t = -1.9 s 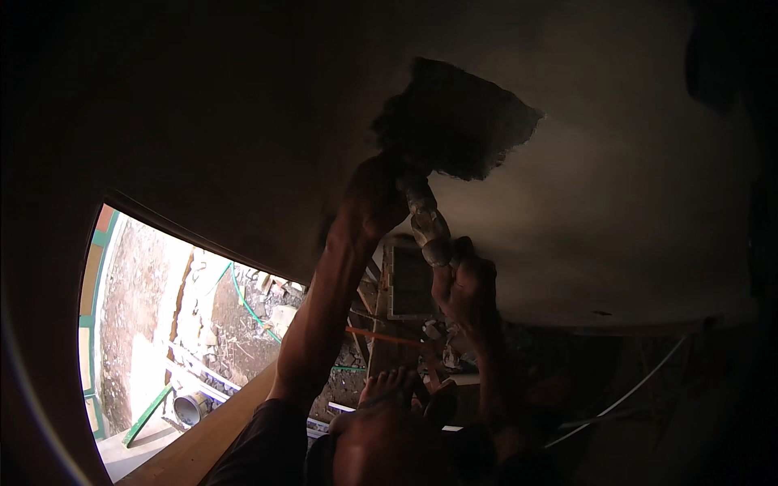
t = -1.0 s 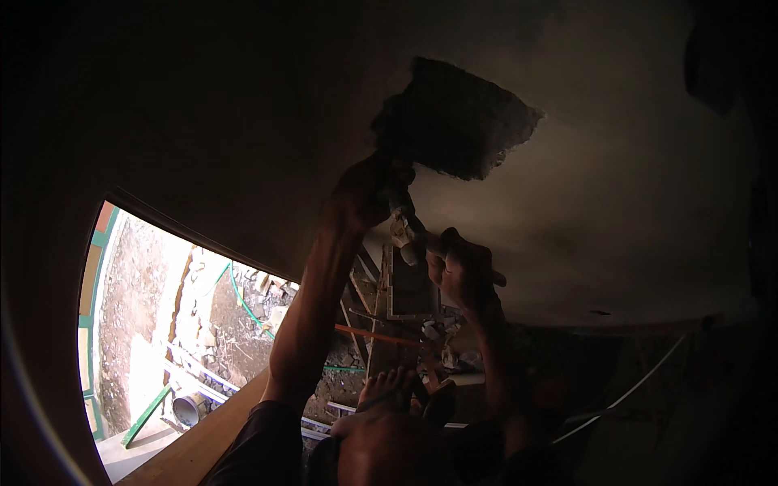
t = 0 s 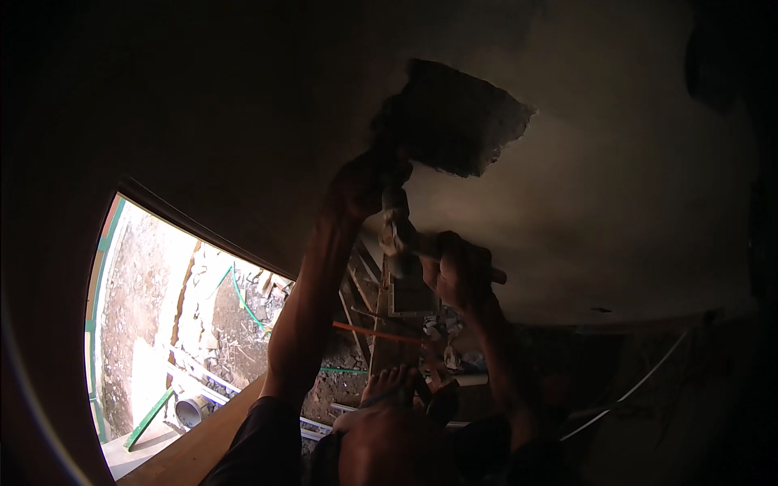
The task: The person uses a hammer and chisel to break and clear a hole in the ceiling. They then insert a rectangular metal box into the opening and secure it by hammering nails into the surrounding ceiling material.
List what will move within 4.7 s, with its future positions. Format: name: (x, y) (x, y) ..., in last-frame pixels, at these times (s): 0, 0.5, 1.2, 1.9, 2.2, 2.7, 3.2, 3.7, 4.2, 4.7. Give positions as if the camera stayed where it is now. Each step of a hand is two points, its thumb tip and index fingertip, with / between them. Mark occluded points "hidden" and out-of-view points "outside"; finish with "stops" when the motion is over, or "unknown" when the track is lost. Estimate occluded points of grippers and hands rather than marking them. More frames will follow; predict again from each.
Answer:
ball-peen hammer with wooden handle: (413, 241) (481, 242) (438, 276) (452, 238) (495, 285) (416, 220) (410, 250) (471, 222) (512, 254) (491, 207)
left hand: (387, 135)/(405, 150) (409, 169)/(418, 163) (404, 129)/(418, 139) (407, 165)/(415, 145) (433, 154)/(436, 141) (421, 160)/(419, 143) (419, 151)/(420, 132) (418, 157)/(420, 139) (443, 143)/(448, 118) (458, 125)/(464, 105)
right hand: (419, 245)/(440, 241) (462, 254)/(464, 257) (435, 255)/(450, 252) (432, 259)/(436, 248) (456, 269)/(452, 274) (419, 250)/(428, 247) (419, 244)/(438, 245) (453, 236)/(456, 223) (486, 268)/(479, 265) (471, 223)/(462, 227)

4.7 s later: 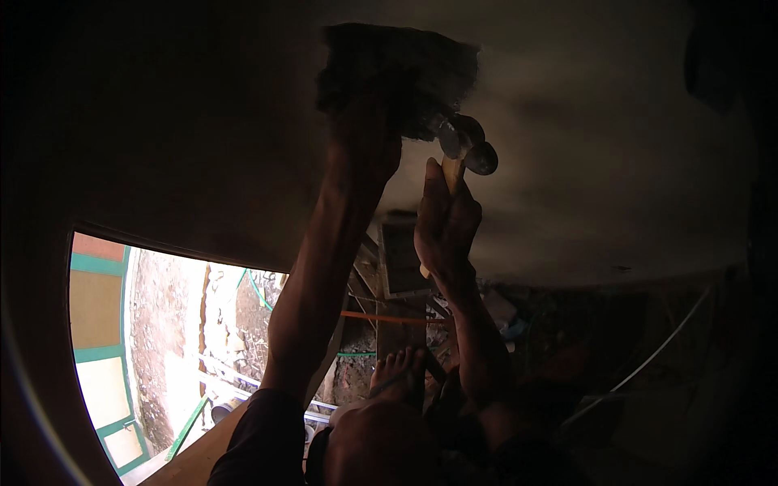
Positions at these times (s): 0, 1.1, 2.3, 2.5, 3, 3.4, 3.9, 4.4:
ball-peen hammer with wooden handle: (456, 160) (424, 178) (544, 254) (553, 250) (578, 249) (567, 234) (513, 214) (483, 292)
steel chisel: hidden hidden (436, 131) (455, 130) (459, 97) (458, 93) (462, 101) (473, 110)
left hand: (402, 85)/(406, 64) (379, 103)/(383, 79) (430, 119)/(459, 128) (445, 116)/(475, 119) (451, 69)/(477, 102) (453, 66)/(472, 102) (458, 65)/(475, 95) (463, 61)/(479, 91)
right hand: (436, 179)/(430, 185) (406, 203)/(403, 225) (525, 246)/(511, 276) (526, 245)/(522, 272) (566, 255)/(552, 258) (542, 247)/(552, 227) (519, 234)/(519, 198) (516, 262)/(517, 228)

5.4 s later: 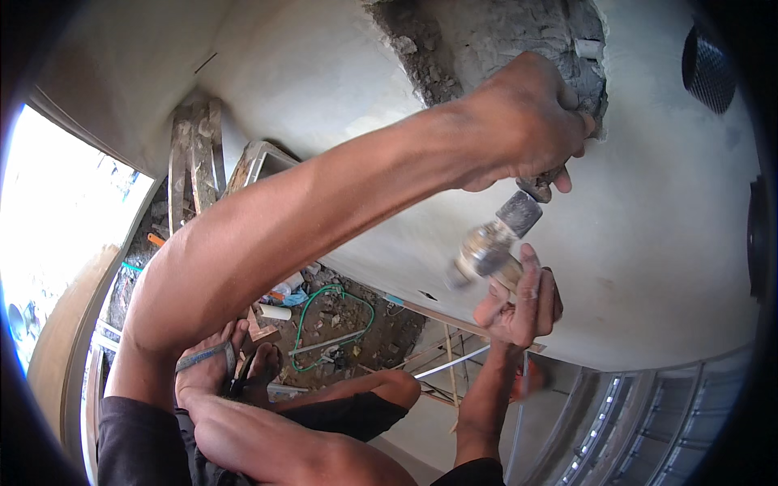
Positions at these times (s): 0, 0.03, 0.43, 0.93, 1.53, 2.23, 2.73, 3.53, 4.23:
ball-peen hammer with wooden handle: (498, 260) (489, 260) (448, 348) (479, 326) (509, 349) (485, 289) (536, 251) (520, 337) (507, 280)
steel chisel: (543, 177) (546, 177) (559, 184) (570, 191) (583, 194) (562, 161) (576, 159) (591, 159) (527, 111)
left hand: (593, 126)/(575, 154) (593, 126)/(575, 153) (594, 124)/(578, 144) (593, 126)/(575, 143) (606, 120)/(586, 142) (592, 104)/(583, 127) (589, 106)/(580, 121) (599, 100)/(588, 103) (554, 83)/(543, 130)
right hand: (495, 297)/(507, 261) (502, 286)/(514, 252) (491, 313)/(507, 282) (475, 335)/(521, 299) (513, 323)/(533, 297) (491, 311)/(523, 273) (528, 272)/(547, 247) (528, 290)/(549, 267) (508, 299)/(537, 265)

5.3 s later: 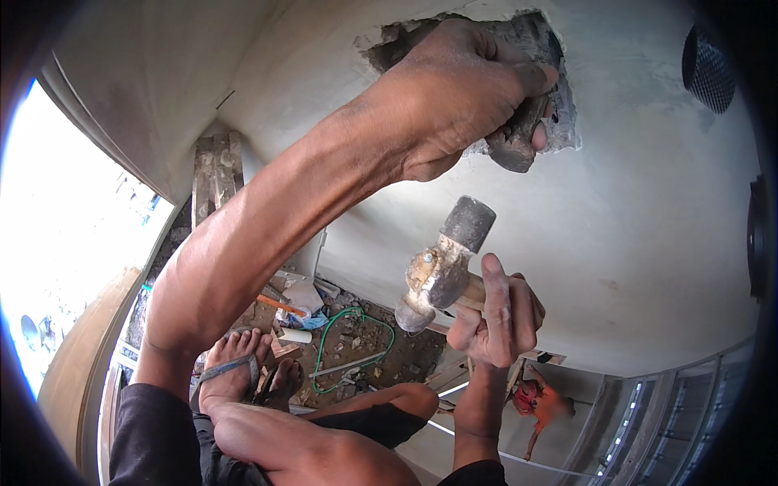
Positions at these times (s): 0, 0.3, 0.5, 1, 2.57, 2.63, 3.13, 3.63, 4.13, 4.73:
ball-peen hammer with wooden handle: (462, 283) (463, 289) (459, 288) (502, 254) (489, 256) (453, 354) (484, 307) (523, 212) (535, 209) (498, 265)
steel chisel: (525, 124) (521, 132) (523, 133) (539, 143) (540, 102) (547, 115) (555, 104) (550, 105) (560, 112) (483, 100)
left hand: (554, 83)/(546, 113) (548, 85)/(541, 116) (554, 82)/(544, 116) (565, 95)/(560, 122) (550, 59)/(552, 91) (549, 67)/(554, 98) (559, 62)/(565, 86) (560, 61)/(569, 84) (560, 66)/(572, 89) (493, 86)/(490, 84)
right hand: (472, 303)/(498, 258) (471, 305)/(498, 263) (469, 305)/(496, 262) (511, 262)/(528, 240) (505, 274)/(530, 241) (508, 276)/(534, 242) (504, 277)/(527, 249) (525, 254)/(555, 218) (529, 249)/(551, 219) (508, 295)/(533, 251)

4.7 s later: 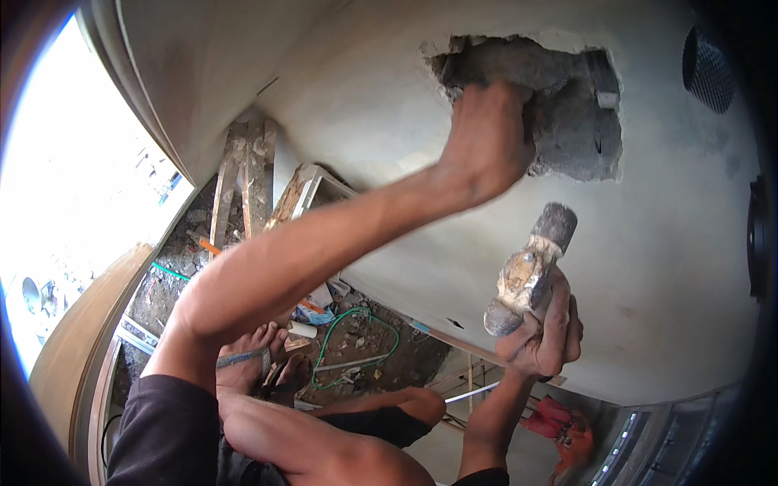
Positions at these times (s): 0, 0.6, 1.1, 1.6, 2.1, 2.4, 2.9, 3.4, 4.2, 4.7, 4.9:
ball-peen hammer with wooden handle: (529, 282) (542, 287) (537, 282) (510, 269) (497, 328) (516, 271) (515, 339) (519, 309) (546, 242) (546, 296) (540, 291)
steel chisel: (530, 122) (573, 136) (554, 122) (567, 131) (567, 134) (573, 115) (580, 125) (573, 124) (576, 121) (578, 107) (562, 110)
left hand: (542, 110)/(537, 106) (603, 99)/(596, 114) (593, 92)/(594, 114) (600, 100)/(598, 138) (599, 92)/(601, 118) (611, 87)/(610, 105) (607, 85)/(607, 105) (605, 95)/(603, 111) (583, 114)/(571, 116) (574, 112)/(567, 123) (564, 109)/(567, 117)
right hand: (535, 312)/(561, 271) (534, 317)/(565, 275) (538, 305)/(567, 266) (517, 295)/(543, 260) (520, 292)/(548, 276) (525, 294)/(555, 254) (524, 277)/(572, 250) (532, 279)/(575, 249) (544, 281)/(567, 244) (530, 320)/(556, 287) (528, 317)/(554, 280)

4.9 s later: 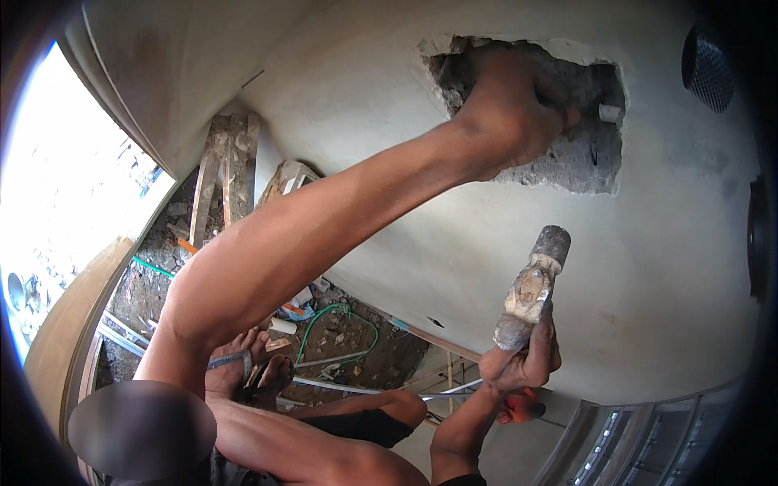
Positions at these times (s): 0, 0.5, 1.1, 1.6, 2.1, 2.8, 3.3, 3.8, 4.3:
ball-peen hammer with wooden handle: (530, 300) (458, 273) (440, 275) (471, 253) (456, 297) (435, 316) (392, 313) (376, 315) (293, 233)
steel chisel: (563, 115) (519, 143) (522, 147) (541, 124) (561, 102) (525, 137) (504, 159) (400, 199) (259, 263)
left hand: (565, 115)/(567, 122) (562, 122)/(561, 122) (574, 124)/(568, 124) (564, 112)/(559, 107) (580, 113)/(571, 120) (542, 111)/(538, 113) (468, 175)/(481, 156) (416, 100)/(426, 79) (280, 290)/(277, 280)
right hand: (518, 327)/(545, 289) (496, 282)/(508, 242) (491, 276)/(489, 240) (480, 263)/(498, 238) (456, 312)/(478, 290) (434, 331)/(454, 312) (395, 333)/(412, 316) (375, 335)/(384, 321) (286, 296)/(302, 267)

